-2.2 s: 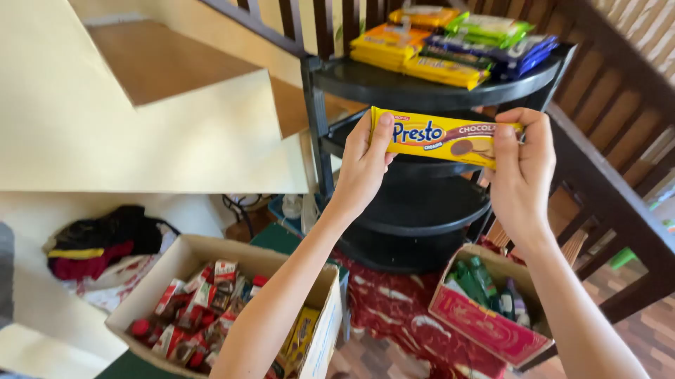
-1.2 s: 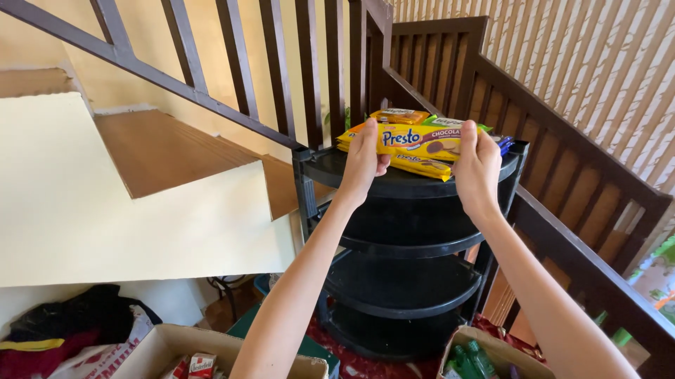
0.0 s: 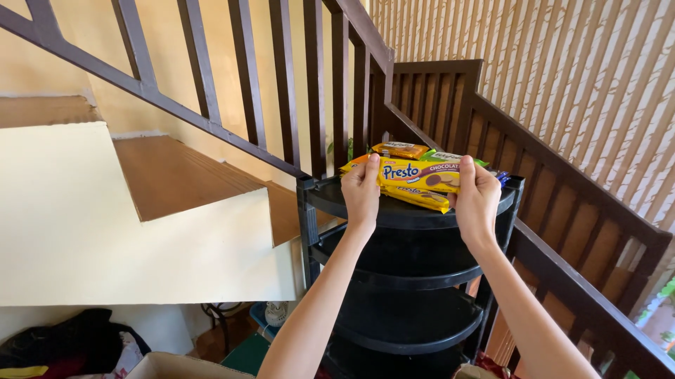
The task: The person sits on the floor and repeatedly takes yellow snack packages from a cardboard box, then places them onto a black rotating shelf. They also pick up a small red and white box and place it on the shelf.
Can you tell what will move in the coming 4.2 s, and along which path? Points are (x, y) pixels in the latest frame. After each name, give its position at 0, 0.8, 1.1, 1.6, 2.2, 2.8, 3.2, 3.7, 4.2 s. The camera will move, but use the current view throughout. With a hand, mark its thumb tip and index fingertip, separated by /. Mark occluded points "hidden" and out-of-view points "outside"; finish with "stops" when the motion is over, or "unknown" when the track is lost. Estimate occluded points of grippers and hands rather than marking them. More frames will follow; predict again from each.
yellow Presto chocolate snack pack: (419, 175) (423, 176) (423, 178) (423, 192) (424, 197) (422, 195) (420, 194) (426, 191) hidden
left hand: (373, 155)/(386, 172) (406, 174)/(377, 158) (406, 173)/(388, 168) (405, 185)/(389, 182) (400, 197)/(400, 190) (394, 200)/(400, 189) (404, 204)/(407, 191) (344, 290)/(343, 286) outside
right hand: (468, 156)/(447, 171) (434, 181)/(462, 164) (435, 185)/(461, 170) (431, 197)/(458, 190) (430, 206)/(453, 196) (431, 205)/(452, 196) (435, 210)/(449, 198) (349, 297)/(353, 292) outside

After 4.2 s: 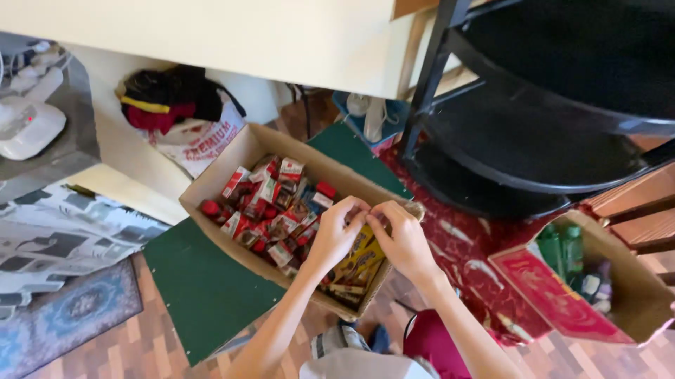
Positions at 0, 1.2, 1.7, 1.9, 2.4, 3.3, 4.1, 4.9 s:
left hand: (365, 214)/(367, 209) (355, 225)/(358, 224) (361, 225)/(360, 224) (362, 226)/(361, 227) (363, 230)/(360, 229) (364, 217)/(366, 210) (369, 267)/(375, 251) (373, 271)/(376, 259)
right hand: (369, 219)/(373, 213) (361, 229)/(370, 227) (367, 230)/(375, 227) (372, 233)/(378, 231) (370, 236)/(375, 235) (386, 225)/(385, 226) (370, 258)/(369, 259) (370, 245)/(368, 247)

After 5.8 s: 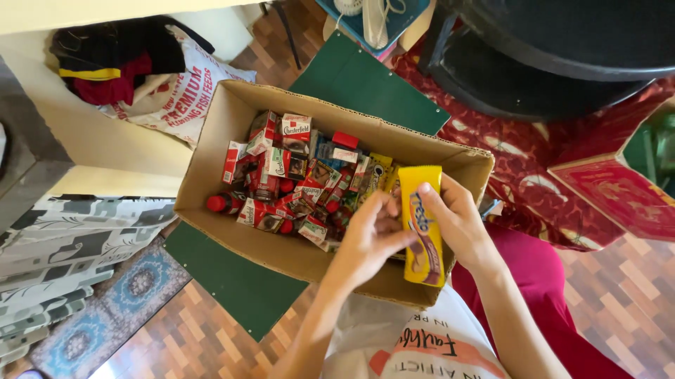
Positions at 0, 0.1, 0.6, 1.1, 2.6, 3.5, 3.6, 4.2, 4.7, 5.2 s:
yellow Presto chocolate snack pack: (423, 224) (426, 235) (429, 297) (477, 323) (530, 288) (555, 330) (559, 341) (576, 346) (609, 356) (604, 332)
left hand: (413, 235)/(394, 217) (419, 248)/(395, 225) (441, 274)/(434, 276) (468, 305)/(450, 312) (523, 292)/(481, 255) (500, 304)/(501, 299) (559, 344)/(527, 322) (521, 307)/(524, 310) (621, 362)/(583, 319) (564, 308)/(553, 300)
right hand: (422, 187)/(409, 182) (423, 192)/(410, 193) (418, 267)/(412, 258) (464, 322)/(470, 312) (533, 291)/(581, 283) (574, 345)/(620, 310) (551, 344)/(596, 313) (607, 351)/(606, 335) (623, 346)/(635, 329) (671, 343)/(651, 314)

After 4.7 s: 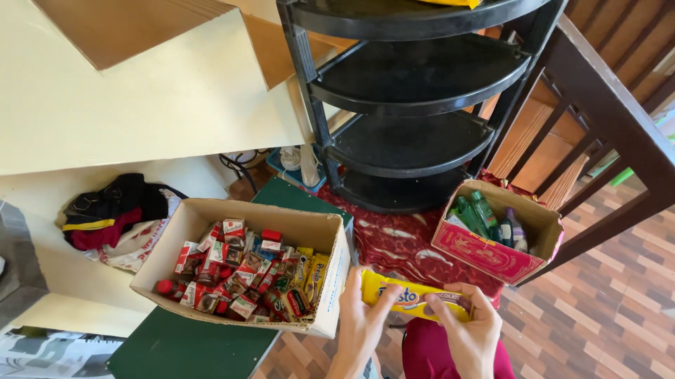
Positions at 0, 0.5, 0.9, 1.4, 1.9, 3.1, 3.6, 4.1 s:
yellow Presto chocolate snack pack: (416, 299) (401, 279) (399, 233) (384, 116) (363, 37) (410, 14) (410, 17) (411, 10)
left hand: (398, 285)/(383, 269) (362, 259)/(366, 262) (346, 209)/(355, 217) (371, 121)/(344, 113) (345, 40)/(330, 36) (402, 11)/(384, 11) (396, 15)/(396, 9) (386, 29)/(402, 12)
right hand: (434, 298)/(443, 287) (446, 281)/(437, 268) (446, 235)/(451, 206) (393, 132)/(422, 106) (380, 51)/(407, 25) (422, 32)/(441, 11) (419, 35)/(438, 18) (425, 33)/(435, 7)

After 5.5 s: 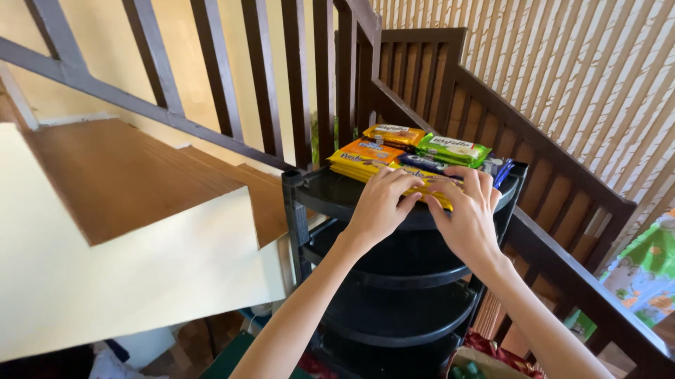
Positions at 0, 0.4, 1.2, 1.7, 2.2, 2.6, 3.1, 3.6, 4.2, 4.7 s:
yellow Presto chocolate snack pack: hidden hidden hidden hidden hidden hidden (268, 349) outside outside outside
left hand: (419, 196)/(419, 185) (372, 254)/(372, 250) outside outside outside outside (263, 352)/(270, 336) outside outside outside
right hand: (430, 201)/(430, 188) (382, 258)/(383, 251) outside outside outside outside (271, 361)/(277, 348) outside outside outside

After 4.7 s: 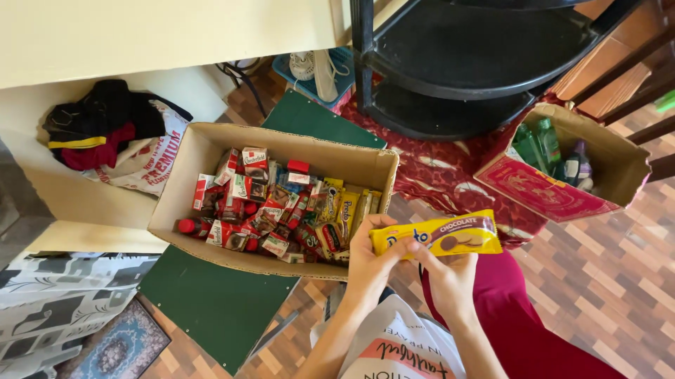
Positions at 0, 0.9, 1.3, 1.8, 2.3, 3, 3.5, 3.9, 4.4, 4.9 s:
yellow Presto chocolate snack pack: (436, 237) (414, 244) (404, 245) (384, 236) (386, 240) (378, 244) (378, 239) (376, 233) (384, 233) (404, 219)
left hand: (409, 242)/(394, 224) (357, 218)/(372, 227) (350, 220)/(339, 245) (371, 239)/(364, 223) (381, 244)/(377, 232) (371, 247)/(365, 231) (370, 239)/(364, 226) (378, 248)/(369, 228) (373, 250)/(367, 233) (363, 221)/(367, 212)
right hand: (415, 246)/(432, 229) (422, 247)/(424, 232) (409, 249)/(410, 232) (398, 240)/(397, 228) (441, 221)/(426, 223) (408, 236)/(401, 228) (408, 227)/(405, 210) (394, 254)/(402, 211) (403, 254)/(412, 210) (437, 224)/(433, 206)

